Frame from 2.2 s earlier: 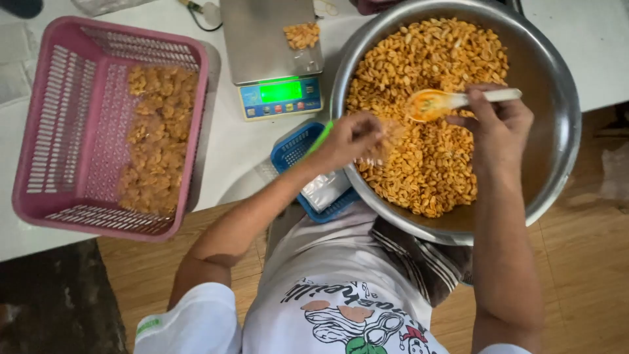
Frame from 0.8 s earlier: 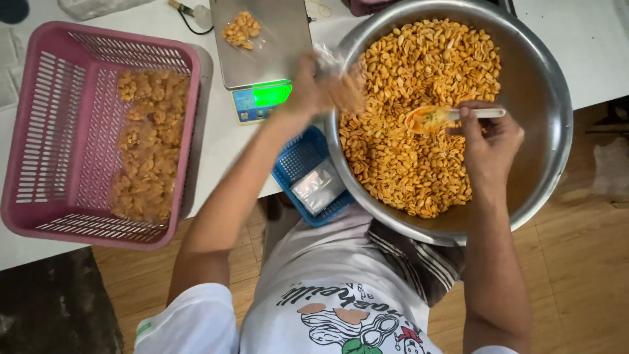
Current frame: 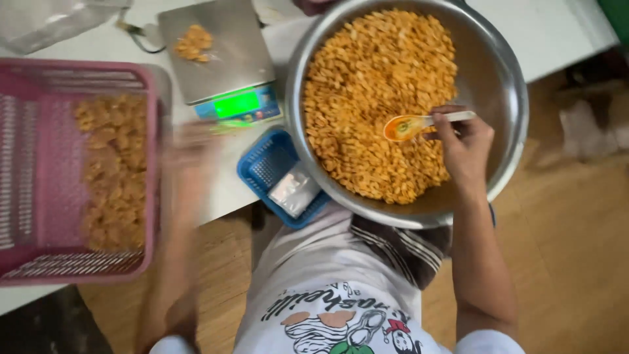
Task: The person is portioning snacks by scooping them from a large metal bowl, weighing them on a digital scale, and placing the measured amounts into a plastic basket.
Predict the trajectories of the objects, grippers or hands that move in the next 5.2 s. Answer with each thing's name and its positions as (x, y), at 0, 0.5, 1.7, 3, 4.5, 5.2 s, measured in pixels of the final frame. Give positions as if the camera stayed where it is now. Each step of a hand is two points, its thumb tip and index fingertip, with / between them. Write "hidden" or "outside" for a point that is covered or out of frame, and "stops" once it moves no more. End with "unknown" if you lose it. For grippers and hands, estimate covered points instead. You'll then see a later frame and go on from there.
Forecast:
white plastic spoon: (423, 122) (400, 123) (379, 105) (409, 102) (398, 100) (384, 127)
small clear bag of peanuts: (160, 172) (87, 216) (72, 222) stops
small clear bag of peanuts: hidden hidden (319, 143) (361, 142) (244, 39) (244, 39)
left hand: (244, 168)/(241, 155) (135, 164)/(113, 151) (322, 155)/(317, 145) (358, 153)/(361, 130) (280, 175)/(277, 157) (307, 157)/(308, 154)
right hand: (438, 113)/(436, 112) (407, 116)/(408, 119) (389, 96)/(387, 93) (427, 93)/(423, 92) (403, 99)/(399, 97) (390, 119)/(389, 117)

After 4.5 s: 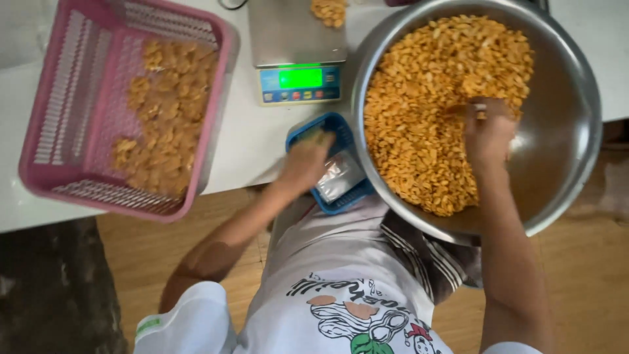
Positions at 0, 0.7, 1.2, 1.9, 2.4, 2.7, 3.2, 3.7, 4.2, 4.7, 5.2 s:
white plastic spoon: (467, 109) (454, 132) (452, 124) (426, 148) (456, 138) (483, 121) (491, 130) (459, 131) (420, 132) (472, 118) (485, 118)
small clear bag of peanuts: (329, 12) (329, 12) (329, 12) (329, 12) (330, 31) (395, 127) (323, 121) (124, 132) stops
small clear bag of peanuts: hidden (367, 144) (415, 138) (300, 6) (274, 6) stops
small clear bag of peanuts: hidden hidden hidden hidden hidden hidden hidden hidden hidden (391, 134) (422, 145)
left hand: (328, 157)/(329, 139) (368, 144)/(368, 143) (413, 153)/(417, 123) (318, 4)/(314, 6) (316, 5)/(323, 12) (396, 152)/(405, 102) (317, 124)/(319, 114) (232, 132)/(219, 113) (325, 138)/(326, 143) (391, 145)/(387, 138) (423, 154)/(430, 126)
right hand: (473, 109)/(468, 106) (463, 125)/(462, 123) (464, 127)/(457, 126) (437, 144)/(433, 140) (466, 132)/(465, 131) (499, 115)/(498, 113) (511, 121)/(514, 121) (473, 120)/(472, 130) (415, 137)/(413, 131) (479, 111)/(478, 107) (497, 113)/(496, 112)

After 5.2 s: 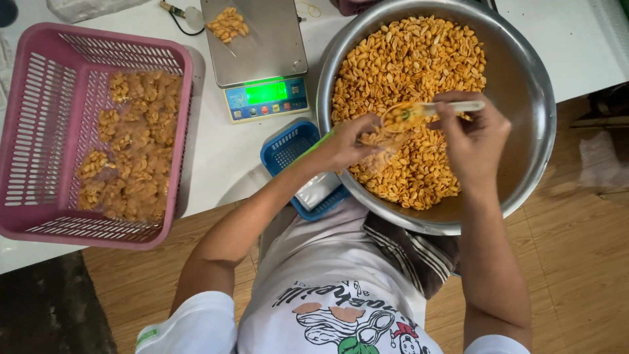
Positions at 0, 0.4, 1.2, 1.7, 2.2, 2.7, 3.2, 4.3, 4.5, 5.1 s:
white plastic spoon: (428, 109) (445, 109) (440, 132) (431, 142) (430, 127) (395, 153) (420, 117) (393, 141) (391, 147) (433, 118)
small clear bag of peanuts: (227, 26) (227, 26) (227, 26) (166, 62) (102, 114) stops
small clear bag of peanuts: (381, 143) (392, 140) (279, 27) (274, 31) (274, 31) (274, 31) (274, 31) (274, 31) (279, 29) (364, 141)
small clear bag of peanuts: hidden hidden hidden hidden hidden (291, 137) (358, 139) (245, 48) (222, 29) (225, 27)
left hand: (383, 150)/(386, 123) (386, 152)/(397, 131) (272, 53)/(279, 41) (122, 40)/(118, 39) (250, 132)/(250, 114) (287, 139)/(293, 135) (370, 148)/(365, 137) (242, 53)/(254, 31) (268, 32)/(269, 34) (368, 161)/(372, 124)
right hand: (437, 104)/(436, 102) (460, 100)/(460, 99) (452, 124)/(452, 125) (440, 134)/(442, 133) (437, 117)/(438, 116) (393, 150)/(393, 147) (430, 109)/(432, 108) (399, 134)/(398, 132) (398, 141)/(397, 136) (449, 109)/(447, 109)

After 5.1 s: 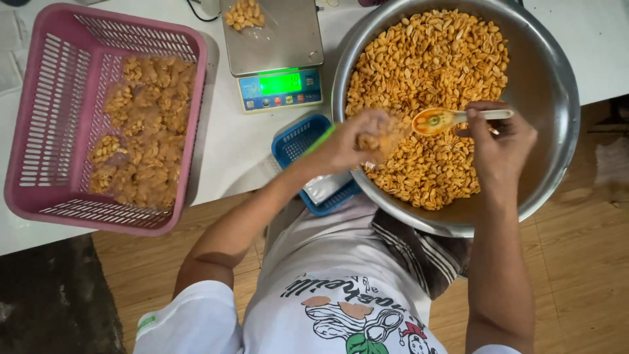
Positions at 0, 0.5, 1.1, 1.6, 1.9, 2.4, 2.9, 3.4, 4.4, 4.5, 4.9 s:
white plastic spoon: (455, 117) (456, 116) (458, 120) (448, 149) (430, 113) (388, 117) (422, 117) (436, 113) (461, 114) (469, 110) (454, 113)
small clear bag of peanuts: (381, 138) (397, 150) (385, 148) (97, 172) (91, 179) stops
small clear bag of peanuts: hidden hidden hidden hidden hidden hidden (338, 139) (401, 142) (385, 126) (391, 129) (407, 140)
left hand: (384, 159)/(390, 120) (390, 171)/(399, 136) (383, 165)/(388, 139) (83, 159)/(74, 174) (224, 136)/(221, 121) (329, 163)/(310, 162) (338, 135)/(340, 127) (405, 147)/(402, 136) (393, 135)/(386, 132) (395, 138)/(391, 133) (401, 149)/(410, 120)
right hand: (472, 109)/(470, 108) (475, 105)/(473, 104) (476, 109)/(477, 109) (461, 141)/(461, 137) (443, 104)/(443, 107) (386, 120)/(383, 115) (429, 112)/(429, 108) (450, 115)/(448, 112) (470, 112)/(472, 109) (475, 103)/(478, 99) (467, 109)/(467, 106)

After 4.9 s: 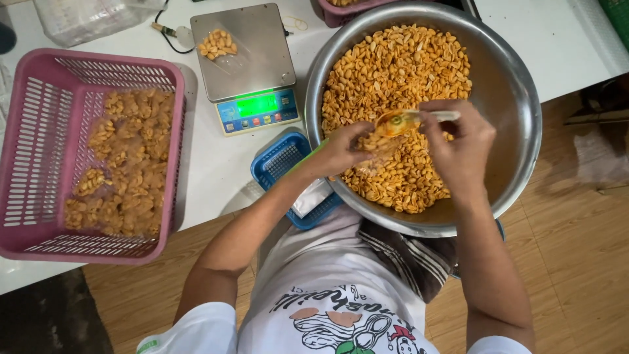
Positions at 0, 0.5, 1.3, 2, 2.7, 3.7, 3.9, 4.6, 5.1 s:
white plastic spoon: (413, 118) (432, 128) (396, 143) (413, 150) (365, 130) (382, 118) (399, 117) (402, 134) (367, 152)
small clear bag of peanuts: (217, 44) (217, 44) (217, 44) (88, 87) (91, 109) stops
small clear bag of peanuts: (377, 148) (297, 61) (258, 50) (258, 50) (258, 50) (258, 50) (258, 50) (258, 50) (258, 56)
small clear bag of peanuts: hidden hidden hidden hidden hidden (361, 146) (366, 147) (294, 62) (207, 48)
left hand: (373, 156)/(378, 129) (312, 61)/(312, 60) (177, 71)/(187, 35) (96, 86)/(96, 83) (298, 172)/(291, 175) (357, 156)/(359, 135) (365, 162)/(366, 136) (292, 60)/(291, 60) (251, 53)/(252, 53)
right hand: (423, 114)/(423, 111) (443, 119)/(444, 117) (405, 134)/(405, 132) (421, 140)/(424, 138) (359, 137)/(356, 134) (392, 118)/(388, 116) (410, 114)/(405, 112) (412, 127)/(411, 125) (373, 145)/(372, 141)

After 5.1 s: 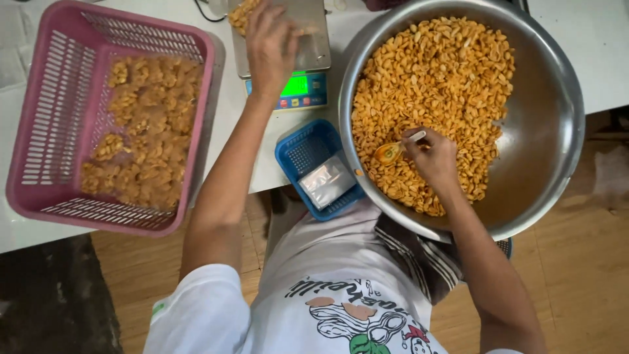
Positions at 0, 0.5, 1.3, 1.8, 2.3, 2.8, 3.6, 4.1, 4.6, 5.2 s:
white plastic spoon: (399, 147) (405, 135) (444, 115) (462, 136) (473, 133) (414, 155) (425, 124) (458, 118) (450, 132) (431, 152)
small clear bag of peanuts: (300, 32) (373, 100) (379, 137) (118, 104) (101, 139) stops
small clear bag of peanuts: (244, 15) (244, 15) (244, 15) (244, 15) (244, 15) (244, 15) (244, 15) (244, 15) (244, 15) (284, 58)
small clear bag of peanuts: hidden hidden hidden hidden hidden (310, 134) (387, 149) (399, 156) (315, 25) (310, 21)
left hand: (294, 28)/(295, 28) (366, 125)/(360, 86) (375, 159)/(382, 128) (142, 94)/(150, 87) (316, 161)/(309, 147) (310, 139)/(317, 137) (391, 152)/(386, 132) (398, 152)/(402, 144) (308, 40)/(315, 27) (261, 37)/(263, 39)
right hand: (407, 140)/(406, 137) (416, 132)/(414, 128) (465, 106)/(468, 105) (478, 126)/(484, 126) (480, 126)/(475, 133) (415, 155)/(412, 149) (441, 121)/(436, 123) (473, 110)/(475, 108) (464, 126)/(465, 124) (442, 145)/(442, 142)

